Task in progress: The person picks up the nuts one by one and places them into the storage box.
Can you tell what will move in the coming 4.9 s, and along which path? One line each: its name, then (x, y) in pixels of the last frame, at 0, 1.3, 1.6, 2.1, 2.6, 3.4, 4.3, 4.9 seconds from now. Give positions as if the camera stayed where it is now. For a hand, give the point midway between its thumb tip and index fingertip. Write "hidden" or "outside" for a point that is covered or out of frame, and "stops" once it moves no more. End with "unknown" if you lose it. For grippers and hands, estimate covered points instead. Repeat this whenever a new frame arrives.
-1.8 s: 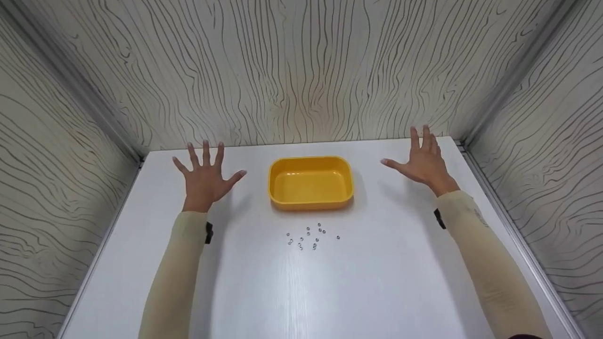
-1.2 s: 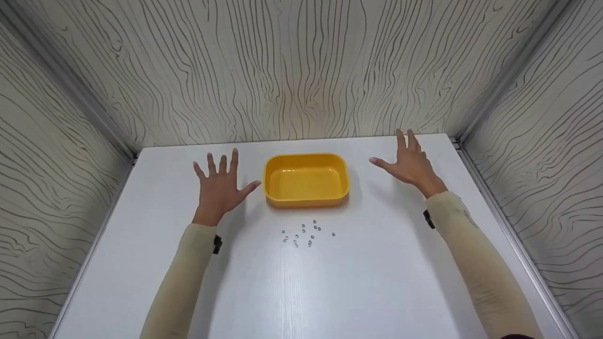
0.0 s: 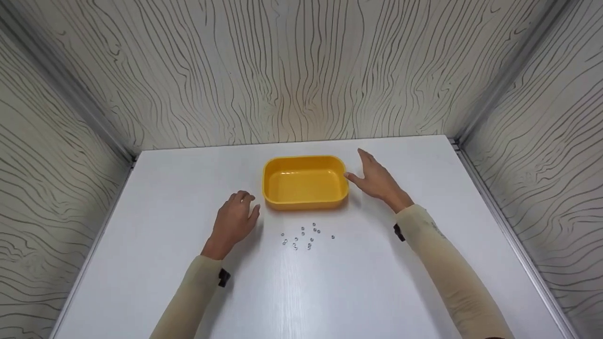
left hand: (263, 210) (290, 240) (289, 243) stops
right hand: (360, 170) (340, 176) stops

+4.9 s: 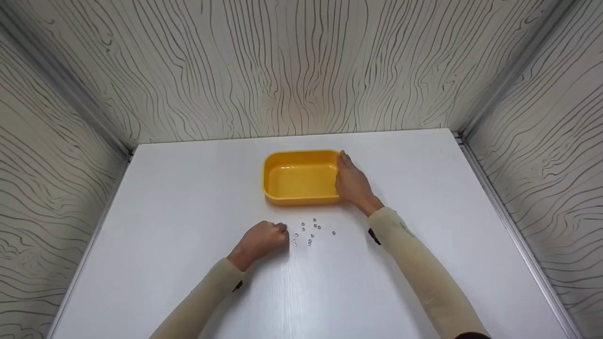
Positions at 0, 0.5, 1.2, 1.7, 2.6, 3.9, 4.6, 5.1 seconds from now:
small silver hex nut: hidden hidden hidden hidden (298, 183) (298, 165) hidden hidden
left hand: (288, 241) (287, 237) (298, 229) (304, 216) (304, 194) (304, 170) stops

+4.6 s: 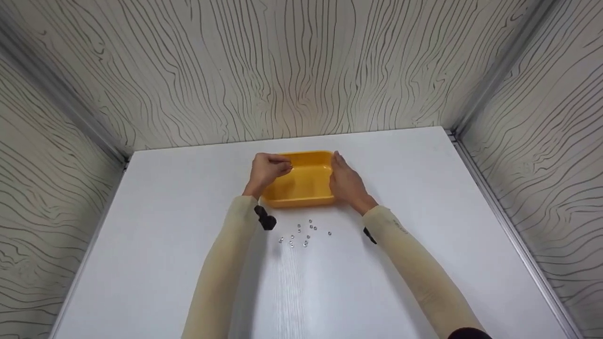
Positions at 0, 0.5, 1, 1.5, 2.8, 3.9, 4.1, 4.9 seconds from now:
left hand: (297, 171) (299, 173) (297, 173) (294, 173) (298, 189) (294, 232) (290, 241) (287, 251)

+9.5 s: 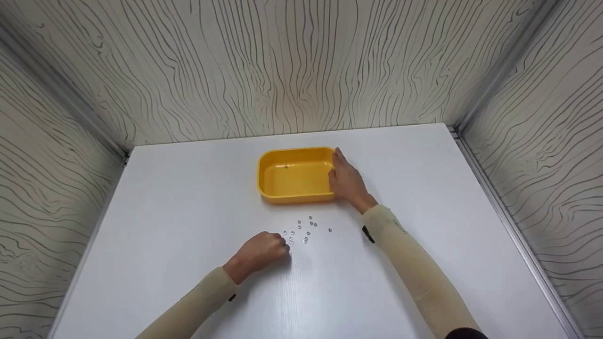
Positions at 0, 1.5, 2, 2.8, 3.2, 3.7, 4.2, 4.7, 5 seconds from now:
small silver hex nut: hidden (292, 242) (293, 226) (297, 195) (291, 181) (289, 172) (288, 171) (288, 173) (292, 186)
left hand: (287, 255) (296, 250) (297, 233) (301, 202) (296, 187) (291, 175) stops

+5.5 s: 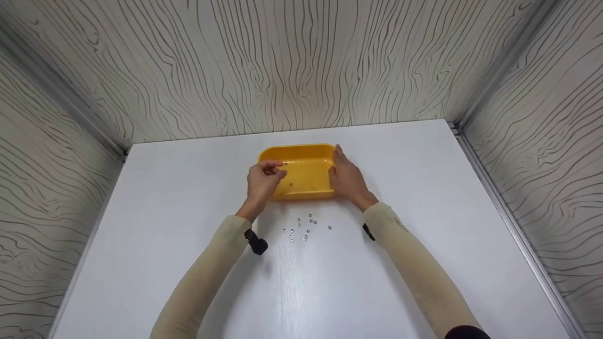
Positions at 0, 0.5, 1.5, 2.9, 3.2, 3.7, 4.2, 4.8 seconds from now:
left hand: (292, 177) (298, 200) (295, 237) (287, 242) (287, 241) (287, 240) (284, 234) (292, 230)

